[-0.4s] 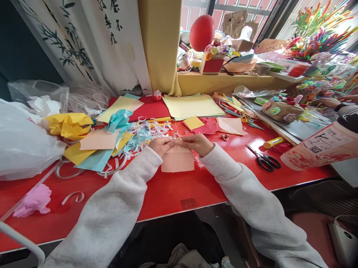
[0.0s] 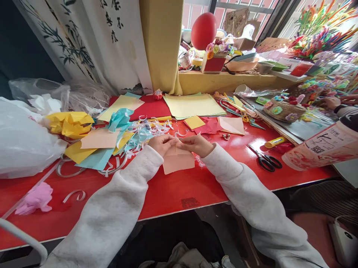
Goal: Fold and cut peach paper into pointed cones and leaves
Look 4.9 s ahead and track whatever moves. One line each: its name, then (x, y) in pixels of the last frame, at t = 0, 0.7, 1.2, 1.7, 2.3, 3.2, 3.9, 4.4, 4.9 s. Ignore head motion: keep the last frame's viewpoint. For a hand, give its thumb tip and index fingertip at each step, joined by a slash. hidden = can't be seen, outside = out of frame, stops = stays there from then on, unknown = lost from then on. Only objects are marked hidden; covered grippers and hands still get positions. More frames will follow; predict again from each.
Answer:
peach paper square: (178, 159) (178, 165) (179, 165) (177, 163) (175, 160) (178, 151) (174, 149) stops
left hand: (179, 140)/(178, 143) (179, 143)/(177, 145) (180, 142)/(176, 146) (179, 141)/(174, 145) (176, 139)/(171, 143) (177, 137)/(172, 135) (177, 137)/(176, 130) (176, 136)/(175, 132) (174, 132)/(175, 129)
right hand: (178, 146)/(176, 145) (177, 153)/(187, 154) (177, 153)/(189, 153) (177, 152)/(189, 153) (186, 158)/(186, 159) (183, 142)/(182, 139) (185, 139)/(180, 134) (184, 139)/(179, 134) (187, 137)/(181, 136)

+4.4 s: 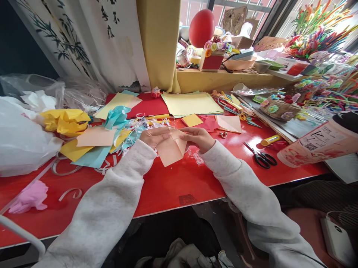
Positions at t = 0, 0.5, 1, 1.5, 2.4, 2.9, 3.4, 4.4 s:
peach paper square: (171, 147) (169, 146) (170, 145) (170, 147) (171, 153) (172, 132) (169, 139) (172, 151)
left hand: (173, 133)/(172, 130) (171, 130)/(172, 127) (167, 127)/(166, 123) (172, 133)/(170, 128) (175, 137)/(174, 131) (169, 128)/(169, 127) (177, 137)/(172, 133) (174, 137)/(176, 130)
right hand: (181, 137)/(177, 132) (184, 135)/(178, 134) (182, 137)/(178, 135) (181, 139)/(177, 135) (181, 142)/(176, 136) (184, 134)/(184, 127) (182, 136)/(181, 135) (187, 138)/(180, 135)

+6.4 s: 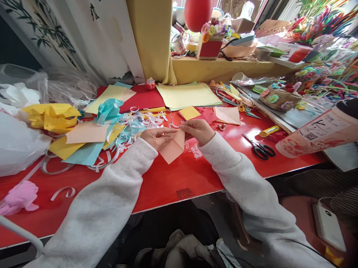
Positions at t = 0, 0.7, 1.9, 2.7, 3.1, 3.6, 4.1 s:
peach paper square: (173, 146) (172, 146) (175, 149) (175, 152) (177, 152) (179, 149) (181, 143)
left hand: (174, 137)/(176, 130) (176, 136)/(177, 129) (176, 138)/(175, 136) (177, 142)/(176, 140) (177, 144)/(175, 143) (175, 146)/(172, 147) (173, 147)/(171, 150)
right hand: (178, 127)/(179, 130) (180, 127)/(178, 128) (178, 134)/(175, 135) (177, 134)/(176, 136) (176, 135)/(175, 135) (179, 130)/(179, 131) (184, 124)/(183, 125)

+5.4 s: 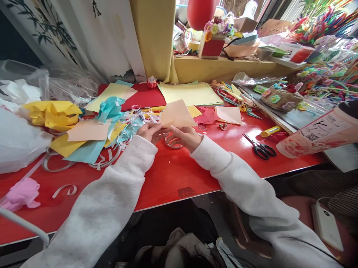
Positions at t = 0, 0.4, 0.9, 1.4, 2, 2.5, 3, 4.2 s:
peach paper square: (177, 115) (182, 117) (182, 121) (185, 121) (188, 119) (185, 119) (174, 129) (169, 126)
left hand: (162, 124)/(158, 126) (173, 126)/(167, 128) (169, 128)/(169, 124) (170, 130)/(173, 127) (175, 129)/(172, 135) (177, 130)/(173, 132) (174, 128)/(168, 133) (170, 126)/(164, 131)
right hand: (171, 128)/(168, 129) (174, 126)/(172, 127) (172, 128)/(171, 130) (174, 127)/(172, 128) (175, 122)/(175, 127) (177, 123)/(174, 124) (168, 139)/(168, 139) (168, 143)/(168, 146)

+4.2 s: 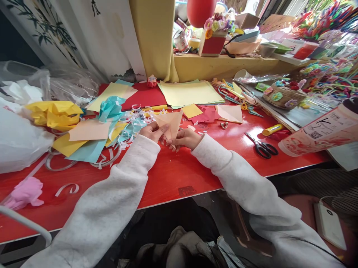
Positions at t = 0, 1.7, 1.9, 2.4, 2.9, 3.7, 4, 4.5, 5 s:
peach paper square: (169, 125) (167, 124) (162, 131) (172, 139) (179, 135) (173, 147) (174, 148) (167, 144) (166, 141)
left hand: (171, 125)/(165, 130) (161, 119)/(158, 119) (160, 117)/(152, 99) (176, 129)/(174, 129) (179, 131)/(179, 131) (173, 128)/(169, 130) (172, 128)/(168, 129) (165, 123)/(163, 125) (164, 121)/(161, 123)
right hand: (168, 142)/(168, 145) (171, 140)/(173, 144) (175, 141)/(176, 144) (180, 123)/(180, 126) (180, 123)/(175, 123) (168, 138)/(177, 144) (168, 142)/(182, 143) (168, 144)/(180, 147) (174, 149)/(181, 150)

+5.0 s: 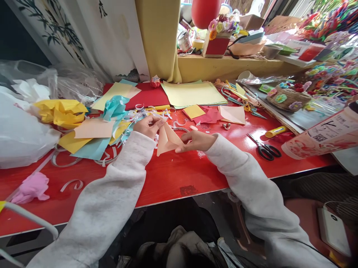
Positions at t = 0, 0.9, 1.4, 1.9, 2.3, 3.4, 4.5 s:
peach paper square: (168, 141) (183, 133) (186, 130) (184, 130) (184, 130) (184, 128) (182, 127)
left hand: (167, 120)/(164, 122) (182, 136)/(176, 136) (177, 138)/(180, 135) (183, 134)/(178, 134) (182, 135)/(174, 129) (186, 138)/(180, 139) (179, 130)/(176, 135)
right hand: (176, 149)/(183, 150) (182, 123)/(188, 130) (183, 122)/(192, 129) (181, 125)/(186, 130) (180, 125)/(186, 131) (180, 125)/(186, 128) (177, 126)/(182, 130)

